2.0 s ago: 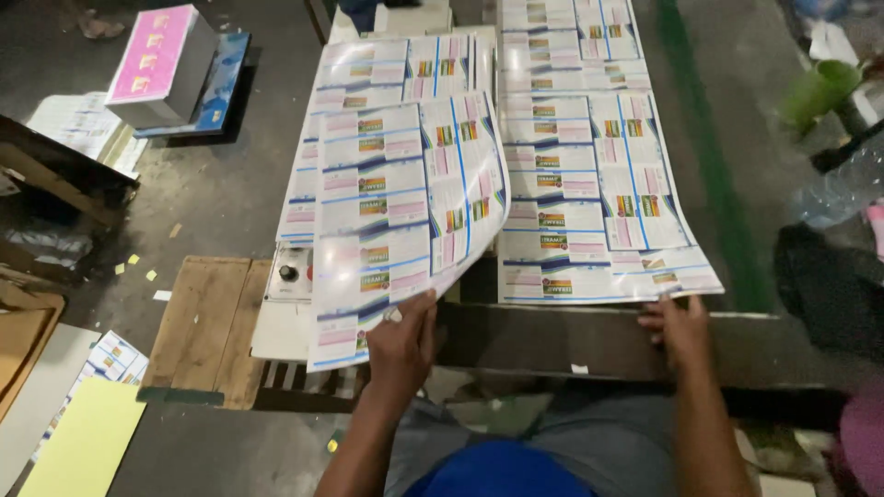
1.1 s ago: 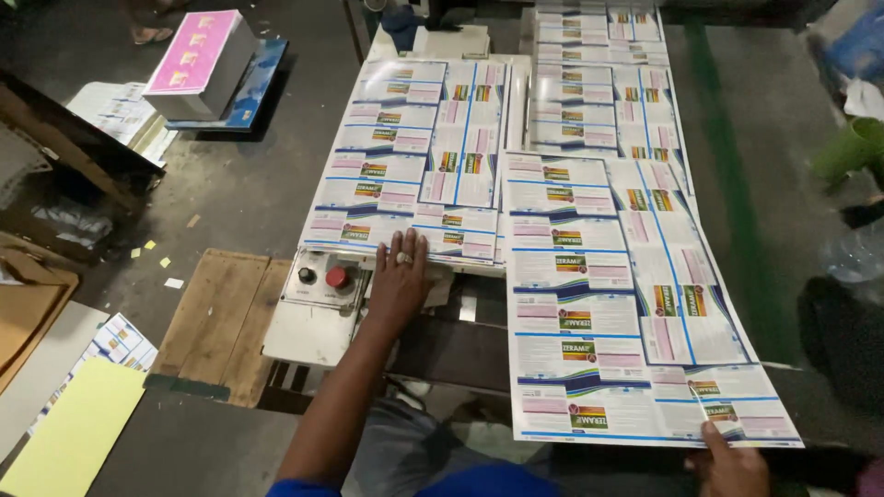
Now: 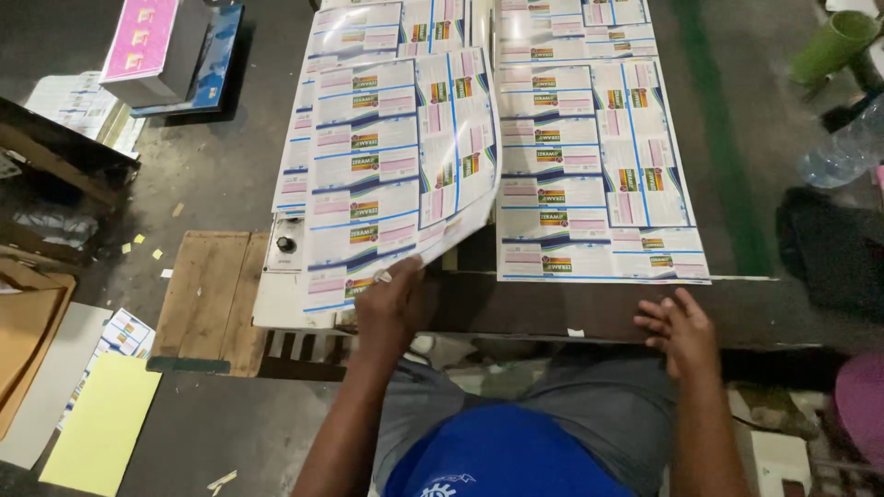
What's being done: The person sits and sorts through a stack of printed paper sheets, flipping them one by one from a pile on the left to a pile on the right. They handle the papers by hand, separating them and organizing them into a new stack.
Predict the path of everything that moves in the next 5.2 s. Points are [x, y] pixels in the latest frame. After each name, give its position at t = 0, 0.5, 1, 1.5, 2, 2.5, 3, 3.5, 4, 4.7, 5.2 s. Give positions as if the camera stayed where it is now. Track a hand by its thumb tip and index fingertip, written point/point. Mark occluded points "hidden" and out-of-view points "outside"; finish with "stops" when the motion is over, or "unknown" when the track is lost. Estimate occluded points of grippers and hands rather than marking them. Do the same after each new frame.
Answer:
printed label sheet: [401, 173] [497, 236] [595, 260] [611, 254] [595, 179] [578, 67] [578, 67] [578, 67] [578, 67] hidden hidden
printed label sheet: [380, 34] [380, 34] [380, 34] [385, 133] [388, 163] [462, 219] [584, 246] [614, 249] [597, 187] [632, 86] [632, 86]
printed label sheet: hidden hidden hidden hidden [361, 93] [361, 93] [361, 93] [396, 122] [411, 155] [535, 234] [657, 252]
printed label sheet: hidden hidden hidden hidden hidden hidden hidden hidden [375, 47] [375, 47] [400, 120]
left hand: [417, 272]/[415, 262] [539, 321]/[534, 291] [403, 236]/[386, 203] [402, 246]/[401, 238] [408, 273]/[406, 265] [530, 346]/[530, 321] [427, 239]/[395, 199] [396, 222]/[395, 216] [423, 269]/[423, 259] [489, 280]/[490, 257] [394, 232]/[394, 214]
right hand: [669, 302]/[674, 288] [614, 323]/[609, 310] [706, 364]/[706, 350] [708, 398]/[704, 385] [666, 283]/[662, 278] [550, 338]/[544, 317] [682, 362]/[682, 353] [706, 385]/[708, 377] [675, 293]/[674, 290] [623, 333]/[619, 327] [713, 384]/[718, 375]

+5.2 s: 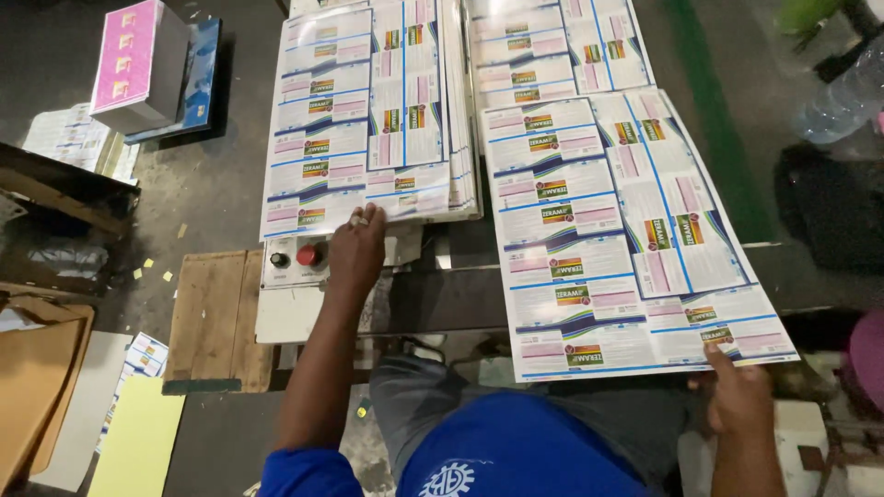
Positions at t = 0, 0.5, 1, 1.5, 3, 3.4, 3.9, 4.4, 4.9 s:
printed label sheet: [615, 228] [594, 214] [526, 131] [526, 131] [526, 131] hidden hidden hidden hidden
printed label sheet: [363, 113] [377, 143] [368, 165] [482, 240] [551, 62] stops
printed label sheet: hidden hidden [338, 19] [338, 19] [386, 166] [466, 213] [587, 237] [611, 237] [586, 186]
printed label sheet: hidden hidden hidden hidden [350, 104] [350, 104] [350, 104] [361, 119] [381, 160]
left hand: [376, 226]/[374, 208] [400, 253]/[400, 244] [414, 275]/[415, 260] [482, 285]/[477, 260] [413, 266]/[413, 250] [538, 337]/[541, 305] [413, 229]/[380, 193] [371, 211]/[371, 201] [423, 262]/[421, 261]
right hand: [709, 346]/[713, 336] [683, 338]/[685, 329] [653, 296]/[658, 283] [599, 311]/[595, 304] [659, 295]/[661, 280] [563, 316]/[556, 307] [696, 340]/[696, 332] [706, 362]/[708, 352] [663, 291]/[658, 288]

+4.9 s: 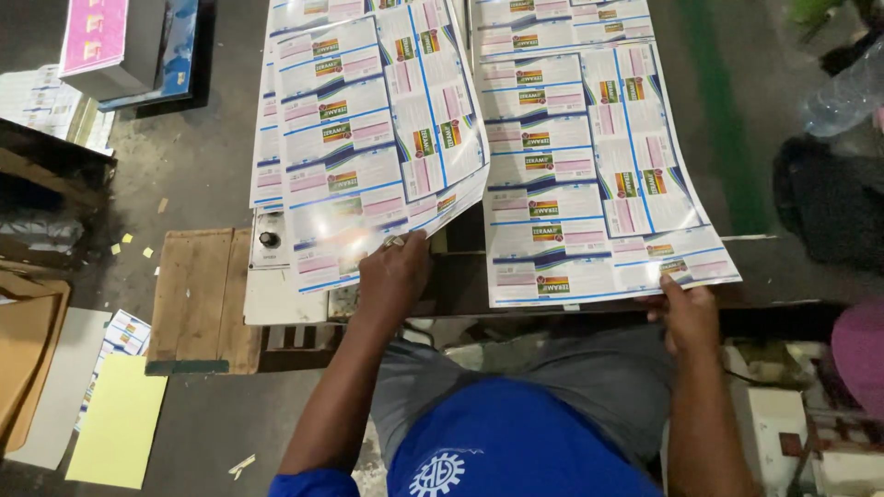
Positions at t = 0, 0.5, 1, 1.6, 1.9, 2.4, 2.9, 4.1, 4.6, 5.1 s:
printed label sheet: [591, 168] [563, 41] [563, 41] [563, 41] [563, 41] [563, 41] hidden hidden hidden hidden
printed label sheet: [380, 138] [442, 190] [554, 223] [615, 226] [597, 196] [579, 130] [579, 130] [579, 130] hidden hidden
printed label sheet: hidden [343, 71] [343, 71] [353, 90] [370, 122] [384, 158] [493, 209] [571, 176] [517, 36] [517, 36]
printed label sheet: hidden hidden hidden hidden hidden [330, 20] [330, 20] [363, 130] [397, 178] [505, 216]
left hand: [422, 247]/[420, 246] [517, 308]/[524, 277] [414, 204]/[391, 171] [367, 184]/[364, 185] [402, 226]/[400, 227] [455, 268]/[455, 251] [483, 239]/[476, 217] [410, 233]/[405, 233] [494, 281]/[488, 270] [444, 225]/[437, 211]
right hand: [664, 277]/[658, 274] [558, 315]/[552, 287] [664, 317]/[661, 309] [703, 343]/[704, 331] [675, 315]/[675, 306] [639, 289]/[645, 273] [615, 298]/[610, 293] [664, 287]/[661, 283] [591, 301]/[591, 282] [623, 305]/[619, 300]

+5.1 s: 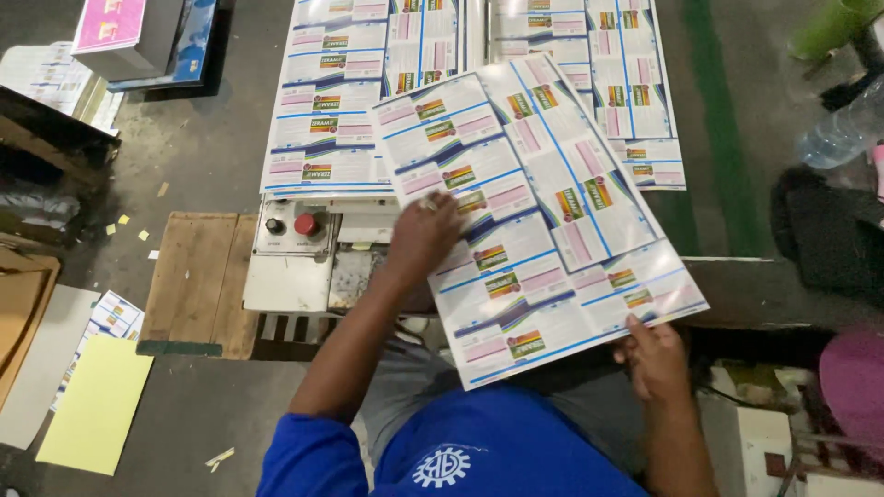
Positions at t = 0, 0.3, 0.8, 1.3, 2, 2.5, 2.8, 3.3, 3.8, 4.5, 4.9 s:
printed label sheet: [528, 218] [596, 225] [617, 226] [594, 155] [570, 68] [570, 68] [570, 68] [570, 68] hidden hidden hidden
printed label sheet: [359, 80] [359, 80] [392, 74] [397, 114] [487, 204] [612, 224] [626, 225] [599, 171] [596, 27] stops
printed label sheet: hidden hidden hidden hidden [358, 77] [358, 77] [379, 85] [396, 114] [464, 178] [624, 216] [626, 223]
printed label sheet: hidden hidden hidden hidden hidden hidden hidden hidden [380, 51] [380, 51] [394, 68]
left hand: [460, 226]/[454, 211] [419, 211]/[394, 170] [393, 176]/[390, 169] [429, 232]/[428, 221] [504, 265]/[500, 235] [414, 205]/[398, 172] [393, 168]/[390, 167] [433, 221]/[425, 224] [537, 307]/[534, 292] [421, 215]/[399, 176] [394, 172]/[392, 177]
right hand: [630, 318]/[626, 313] [683, 343]/[682, 335] [693, 360]/[690, 348] [657, 275]/[653, 268] [606, 304]/[600, 296] [696, 357]/[695, 343] [701, 364]/[700, 355] [660, 290]/[655, 284] [570, 318]/[562, 298] [698, 346]/[695, 336] [696, 362]/[696, 353]

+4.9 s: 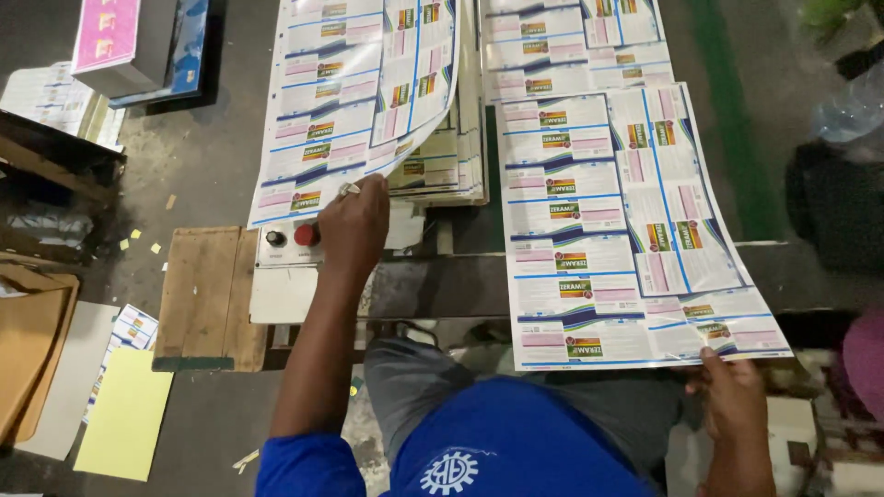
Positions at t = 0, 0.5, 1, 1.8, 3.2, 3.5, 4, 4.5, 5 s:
printed label sheet: [622, 224] [596, 168] [543, 18] [543, 18] [543, 18] hidden hidden hidden hidden
printed label sheet: [359, 90] [373, 139] [424, 197] [612, 225] [554, 101] stops
printed label sheet: hidden hidden [342, 78] [342, 78] [417, 239] [476, 239] [610, 219] [578, 175] [533, 142]
printed label sheet: hidden hidden hidden hidden [331, 75] [331, 75] [355, 99] [355, 108] [325, 129]
left hand: [382, 182]/[380, 187] [416, 235]/[412, 240] [514, 317]/[520, 287] [402, 230]/[382, 194] [549, 330]/[545, 304] [460, 230]/[454, 213] [396, 210]/[385, 181] [400, 221]/[394, 219] [368, 225]/[368, 200]
right hand: [708, 352]/[707, 342] [667, 273]/[664, 264] [579, 311]/[570, 291] [714, 336]/[713, 325] [568, 305]/[556, 299] [632, 304]/[628, 297] [717, 345]/[717, 334] [673, 298]/[668, 293] [636, 299]/[637, 280]

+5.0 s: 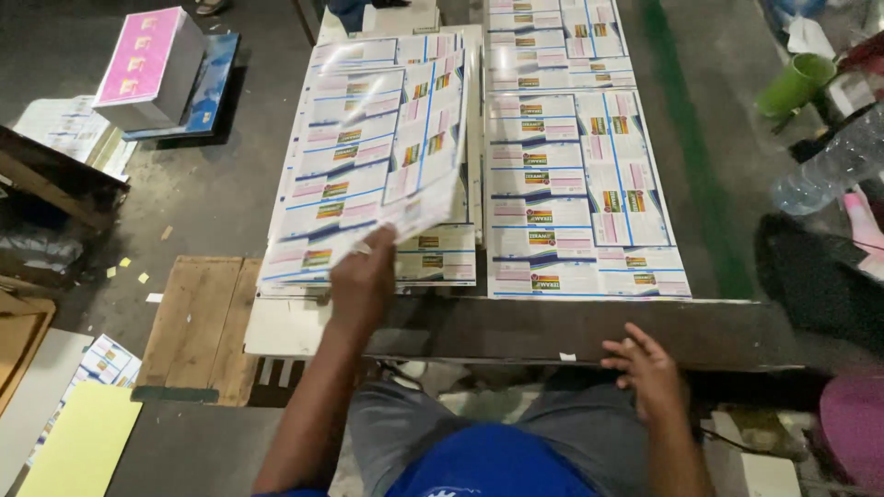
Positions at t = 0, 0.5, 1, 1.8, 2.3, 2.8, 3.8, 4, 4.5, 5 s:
printed label sheet: [376, 159] [461, 253] [594, 259] [599, 212] [590, 147] [590, 147] [590, 147] [590, 147] hidden hidden
printed label sheet: hidden [347, 148] [368, 156] [403, 168] [432, 208] [522, 248] [601, 225] [596, 199] [604, 141] [604, 141]
printed label sheet: hidden hidden hidden hidden [380, 79] [380, 79] [395, 162] [398, 169] [451, 214] [549, 240]
left hand: [386, 252]/[388, 228] [509, 346]/[505, 314] [403, 241]/[371, 210] [403, 271]/[407, 250] [460, 312]/[466, 292] [467, 266]/[457, 237] [403, 271]/[403, 269] [411, 280]/[412, 266] [520, 341]/[520, 316] [431, 233]/[412, 200]
right hand: [628, 344]/[628, 326] [569, 339]/[562, 334] [694, 379]/[692, 367] [658, 323]/[654, 316] [581, 330]/[576, 312] [617, 343]/[613, 336] [663, 333]/[665, 322] [658, 289]/[657, 282] [555, 340]/[542, 325] [651, 350]/[646, 341]

